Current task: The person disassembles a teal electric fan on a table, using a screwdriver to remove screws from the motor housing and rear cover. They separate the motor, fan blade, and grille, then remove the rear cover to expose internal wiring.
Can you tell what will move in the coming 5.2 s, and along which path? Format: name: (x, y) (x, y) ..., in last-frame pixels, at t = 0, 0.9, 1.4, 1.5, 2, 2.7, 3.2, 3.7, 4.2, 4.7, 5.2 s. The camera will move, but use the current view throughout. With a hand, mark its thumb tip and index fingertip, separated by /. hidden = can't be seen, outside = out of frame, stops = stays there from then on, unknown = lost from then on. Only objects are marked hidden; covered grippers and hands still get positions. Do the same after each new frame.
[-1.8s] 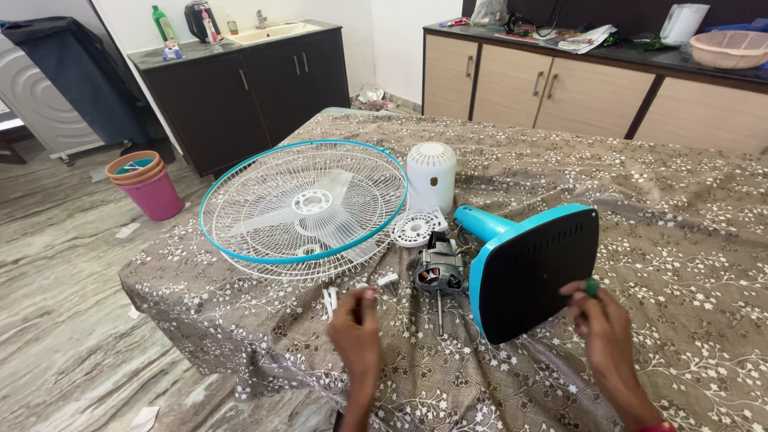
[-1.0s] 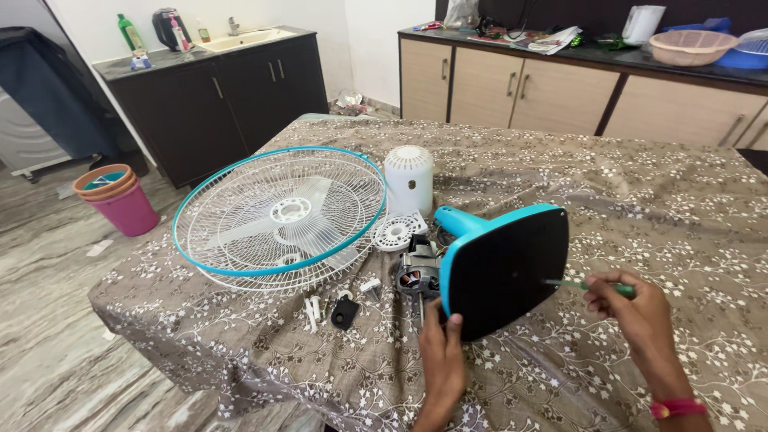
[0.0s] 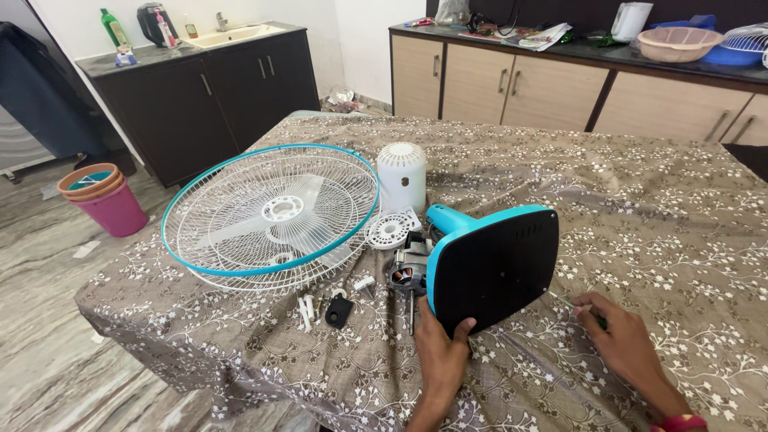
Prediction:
green-handled screwdriver: (588, 313) (580, 313) (575, 307) stops
left hand: (476, 317)/(443, 295) (476, 317)/(444, 301) (472, 314)/(423, 292) (469, 315)/(420, 292) (471, 317)/(428, 300) stops
right hand: (579, 310)/(575, 304) (574, 312)/(574, 308) (569, 310)/(565, 300) (571, 310)/(566, 297) (567, 305)/(572, 300) (565, 304)/(570, 293) (565, 305)/(563, 301) (565, 303)/(565, 297) (569, 302)/(570, 306) (569, 309)/(567, 299) (567, 300)/(567, 302)

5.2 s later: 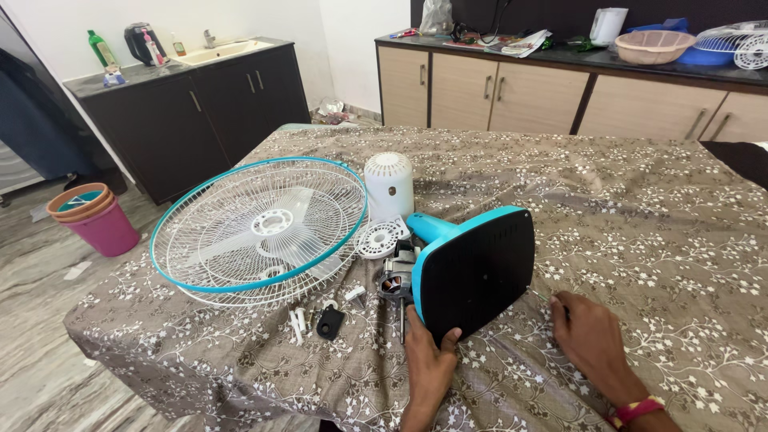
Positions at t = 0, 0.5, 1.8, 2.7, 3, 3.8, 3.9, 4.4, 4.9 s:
green-handled screwdriver: (559, 307) (562, 308) (558, 301) (539, 299) (543, 297) (538, 300) (544, 302) (514, 329) (514, 328)
small silver screw: (528, 287) (528, 288) (527, 287) (522, 298) (524, 297) (522, 296) (522, 297) (483, 340) hidden
left hand: (461, 327)/(418, 305) (461, 327)/(420, 302) (461, 324)/(416, 302) (449, 321)/(408, 290) (447, 324)/(407, 291) (441, 324)/(398, 307) (437, 325)/(395, 311) (475, 337)/(478, 333) (414, 336)/(412, 333)
right hand: (554, 300)/(555, 302) (553, 301)/(558, 301) (559, 303)/(555, 294) (524, 300)/(532, 305) (528, 300)/(529, 295) (528, 306)/(525, 296) (526, 306)/(524, 301) (487, 345)/(491, 343) (483, 338)/(488, 335)

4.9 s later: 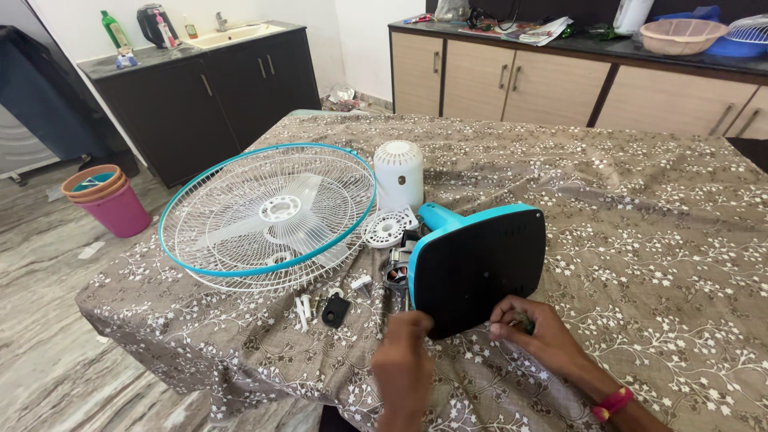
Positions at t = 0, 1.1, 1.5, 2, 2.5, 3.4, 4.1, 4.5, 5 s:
teal fan base housing: (450, 223) (450, 223) (470, 229) (463, 235) (463, 229) stops
black base cover plate: (480, 271) (480, 271) (480, 285) (470, 294) stops
green-handled screwdriver: (523, 323) (574, 278) (581, 278) (576, 266) (591, 290) (568, 283) (581, 281) stops
small silver screw: (539, 214) (539, 214) (552, 239) (542, 249) stops
left hand: (421, 327)/(420, 324) (408, 295)/(394, 283) (415, 283)/(401, 267) (498, 266)/(480, 238) (528, 253)/(493, 229) stops
right hand: (492, 332)/(497, 329) (550, 279)/(562, 255) (558, 277)/(555, 278) (577, 273)/(560, 260) (578, 286)/(581, 269) (562, 288)/(566, 272) (583, 280)/(592, 274) (569, 278)/(579, 280) (562, 278)/(585, 264)

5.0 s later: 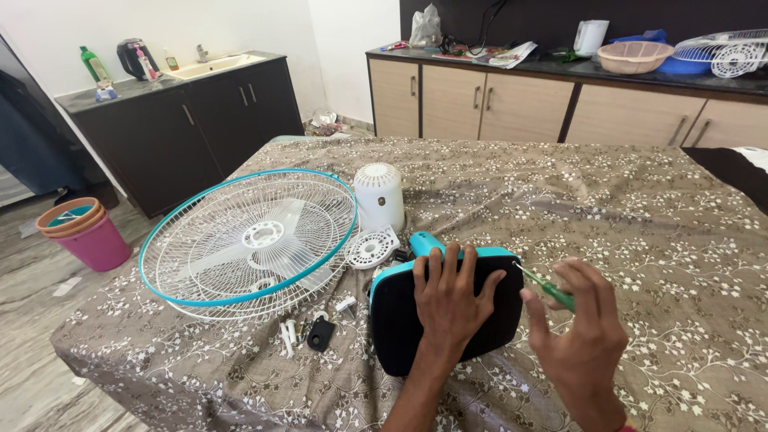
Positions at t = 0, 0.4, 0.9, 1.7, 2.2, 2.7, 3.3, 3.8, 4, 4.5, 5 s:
green-handled screwdriver: (550, 289) (552, 288) (555, 285) (549, 299) (546, 306) (578, 303) (538, 276) (549, 273) (548, 271) (547, 275) (540, 275)
right hand: (531, 290)/(551, 275) (547, 292)/(554, 289) (548, 282)/(561, 279) (530, 297)/(532, 290) (529, 298)/(532, 291) (557, 285)/(548, 277) (513, 266)/(521, 269) (516, 265)/(523, 266) (514, 265)/(520, 264) stops

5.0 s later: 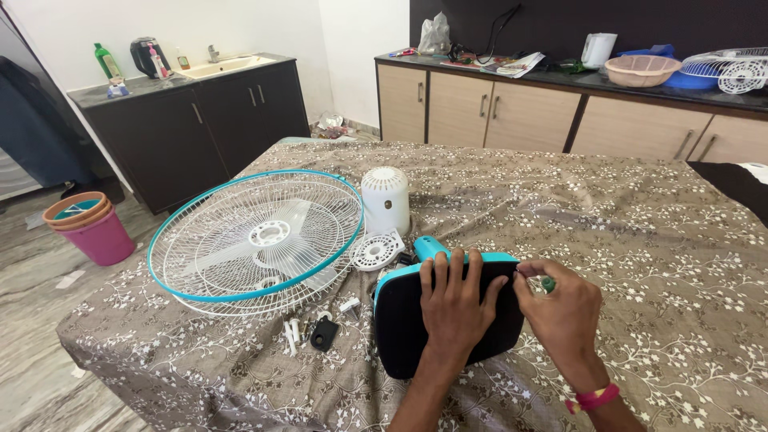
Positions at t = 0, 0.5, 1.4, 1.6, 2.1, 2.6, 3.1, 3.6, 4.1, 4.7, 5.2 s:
teal fan base housing: (434, 250) (434, 251) (441, 259) (439, 260) (437, 261) (439, 260) (444, 259) (444, 263) (442, 260) (445, 279) (449, 298)
black base cover plate: (450, 316) (449, 317) (448, 319) (446, 320) (445, 321) (448, 319) (452, 317) (449, 323) (448, 320) (467, 335) (579, 340)
green-handled screwdriver: (547, 283) (551, 290) (526, 321) (526, 323) (532, 322) (546, 311) (555, 309) (550, 313) (545, 310) (567, 321) (719, 377)
left hand: (502, 276)/(473, 252) (500, 277)/(478, 248) (391, 328)/(388, 323) (316, 336)/(313, 330) (295, 328)/(298, 326) (366, 328)/(366, 312) (413, 346)/(372, 312) (415, 348)/(370, 312) (417, 344)/(369, 315) (411, 352)/(382, 329) (385, 339)/(379, 326)
right hand: (520, 278)/(524, 270) (517, 285)/(517, 278) (487, 322)/(482, 324) (491, 323)/(486, 324) (495, 323)/(493, 321) (499, 332)/(529, 299) (508, 323)/(536, 311) (508, 330)/(531, 318) (495, 329)/(533, 311) (513, 340)/(536, 315) (649, 359)/(655, 344)

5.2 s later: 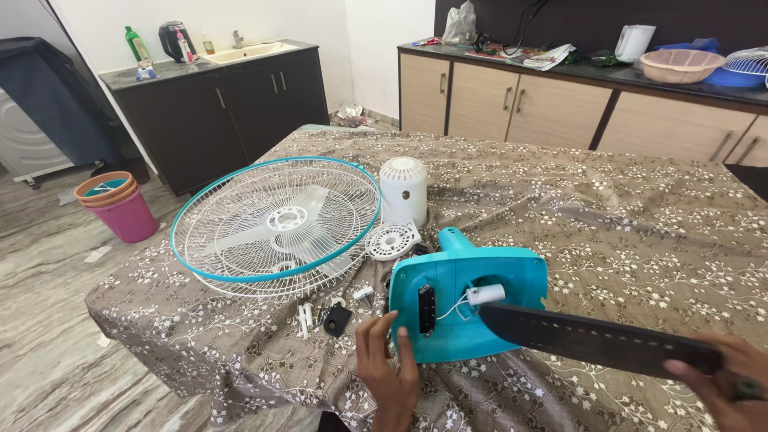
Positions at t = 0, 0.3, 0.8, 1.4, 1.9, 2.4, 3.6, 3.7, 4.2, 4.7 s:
teal fan base housing: (466, 293) (465, 298) (467, 299) (476, 298) (491, 296) stops
black base cover plate: (600, 341) (665, 345) (638, 312) (626, 313) stops
green-handled screwdriver: (746, 389) (718, 372) (682, 352) (617, 332) (530, 322) (514, 332) (498, 342) (493, 347) (491, 345) (489, 328)
left hand: (400, 330)/(394, 317) (404, 316)/(382, 303) (431, 323)/(396, 297) (446, 330)/(406, 306) (473, 334)/(429, 314) (467, 316)/(434, 293) (470, 323)/(433, 302) stops
right hand: (671, 366)/(678, 351) (718, 371)/(713, 349) (700, 378)/(665, 338) (594, 331)/(592, 328) (511, 325)/(516, 313) (504, 331)/(516, 319) (477, 335)/(492, 327) (475, 336)/(487, 329) (483, 339)/(485, 333) (480, 330)/(488, 318)

